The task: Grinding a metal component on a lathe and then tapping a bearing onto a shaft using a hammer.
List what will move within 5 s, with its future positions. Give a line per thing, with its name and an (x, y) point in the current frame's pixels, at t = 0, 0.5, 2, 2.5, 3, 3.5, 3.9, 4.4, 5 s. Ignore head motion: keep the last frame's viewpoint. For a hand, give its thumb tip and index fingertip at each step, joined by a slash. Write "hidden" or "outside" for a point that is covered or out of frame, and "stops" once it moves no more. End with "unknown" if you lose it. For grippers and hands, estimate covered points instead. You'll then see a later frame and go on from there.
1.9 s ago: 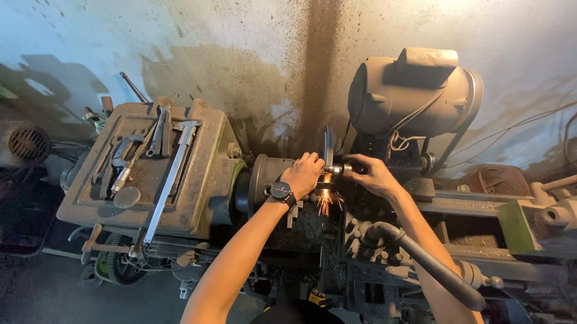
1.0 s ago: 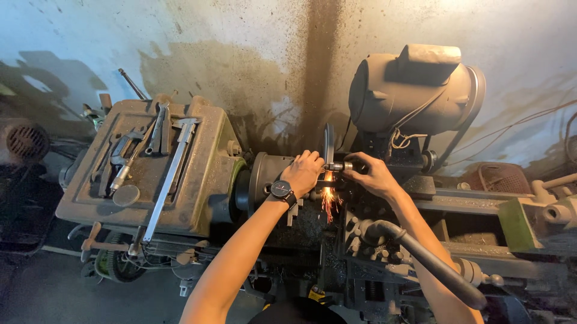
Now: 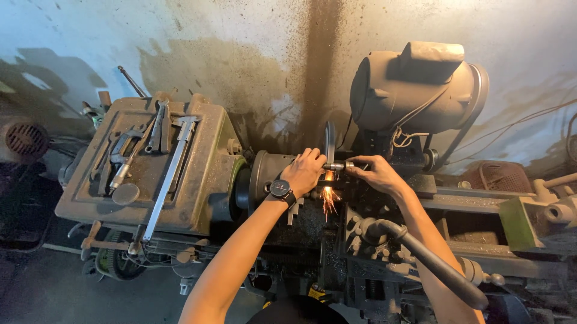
short steel camshaft with bearing: (333, 167) (332, 167) (330, 169) (363, 175) (380, 181) (350, 178) (366, 180) (365, 183) (368, 198)
pivoting steel shaft-holding jig: (352, 167) (351, 167) (353, 171) (385, 181) (401, 187) (375, 180) (383, 184) (382, 185) (380, 200)
left hand: (323, 170)/(322, 164) (323, 169)/(320, 167) (313, 195)/(311, 181) (213, 291)/(207, 301) (171, 321)/outside (367, 218)/(370, 196) (363, 188)/(367, 180) (361, 187)/(360, 183) (367, 207)/(365, 197)
right hand: (348, 170)/(346, 162) (347, 172)/(346, 158) (350, 176)/(352, 162) (383, 189)/(388, 179) (398, 195)/(405, 184) (371, 191)/(372, 167) (376, 191)/(375, 162) (374, 190)/(389, 185) (388, 202)/(387, 198)

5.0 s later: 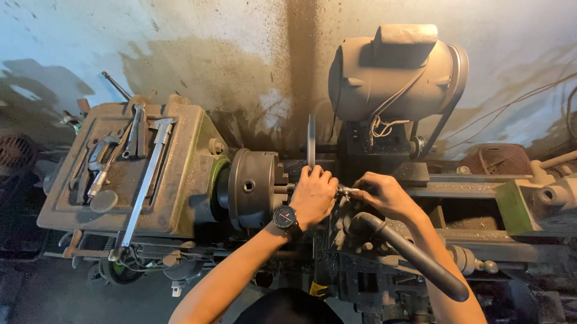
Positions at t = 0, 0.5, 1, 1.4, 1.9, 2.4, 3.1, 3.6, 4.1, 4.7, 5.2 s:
short steel camshaft with bearing: (334, 190) (332, 194) (295, 193) (277, 203) (268, 269) outside outside outside outside outside outside
pivoting steel shaft-holding jig: (345, 192) (344, 195) (345, 200) (330, 193) (330, 193) hidden hidden hidden hidden hidden hidden
left hand: (333, 200)/(331, 189) (324, 203)/(327, 192) (297, 195)/(297, 182) (284, 212)/(283, 192) (277, 277)/(257, 262) outside outside outside outside outside unknown
right hand: (355, 193)/(356, 189) (357, 198)/(358, 192) (358, 203)/(358, 197) (395, 197)/(394, 184) (283, 282)/(294, 258) outside outside outside outside outside unknown

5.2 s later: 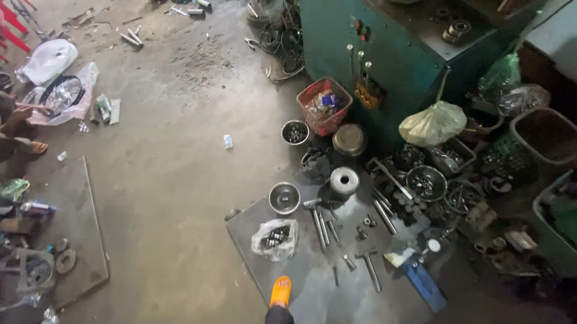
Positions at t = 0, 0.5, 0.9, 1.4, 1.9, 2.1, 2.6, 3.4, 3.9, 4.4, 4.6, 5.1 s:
short steel camshaft with bearing: (329, 299) (313, 229) (334, 224) (335, 223) (336, 228) (336, 228) (338, 228) (339, 227) (336, 229) stops
small steel hammer: (371, 266) (371, 266) (370, 262) (366, 255) (344, 229) (339, 228) (340, 223) (340, 223) (339, 224) (343, 222) (342, 225) (343, 230)

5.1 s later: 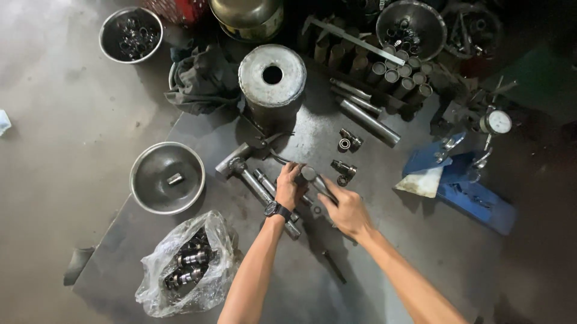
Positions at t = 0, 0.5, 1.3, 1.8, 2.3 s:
short steel camshaft with bearing: (301, 177) (195, 262) hidden hidden hidden
small steel hammer: (320, 186) (346, 212) (374, 202) (374, 202) hidden
dark steel camshaft: (343, 168) (343, 168) (323, 162) (328, 158) (507, 68)
small dark bearing ring: (343, 181) (343, 181) (343, 181) (322, 178) hidden
left hand: (305, 183)/(303, 164) (205, 271)/(194, 249) (247, 250)/(241, 230) (319, 200)/(320, 192) (368, 206)/(379, 199)
right hand: (320, 198)/(322, 177) (373, 220)/(377, 210) (324, 176)/(335, 167) (328, 184)/(340, 171) (395, 211)/(397, 194)

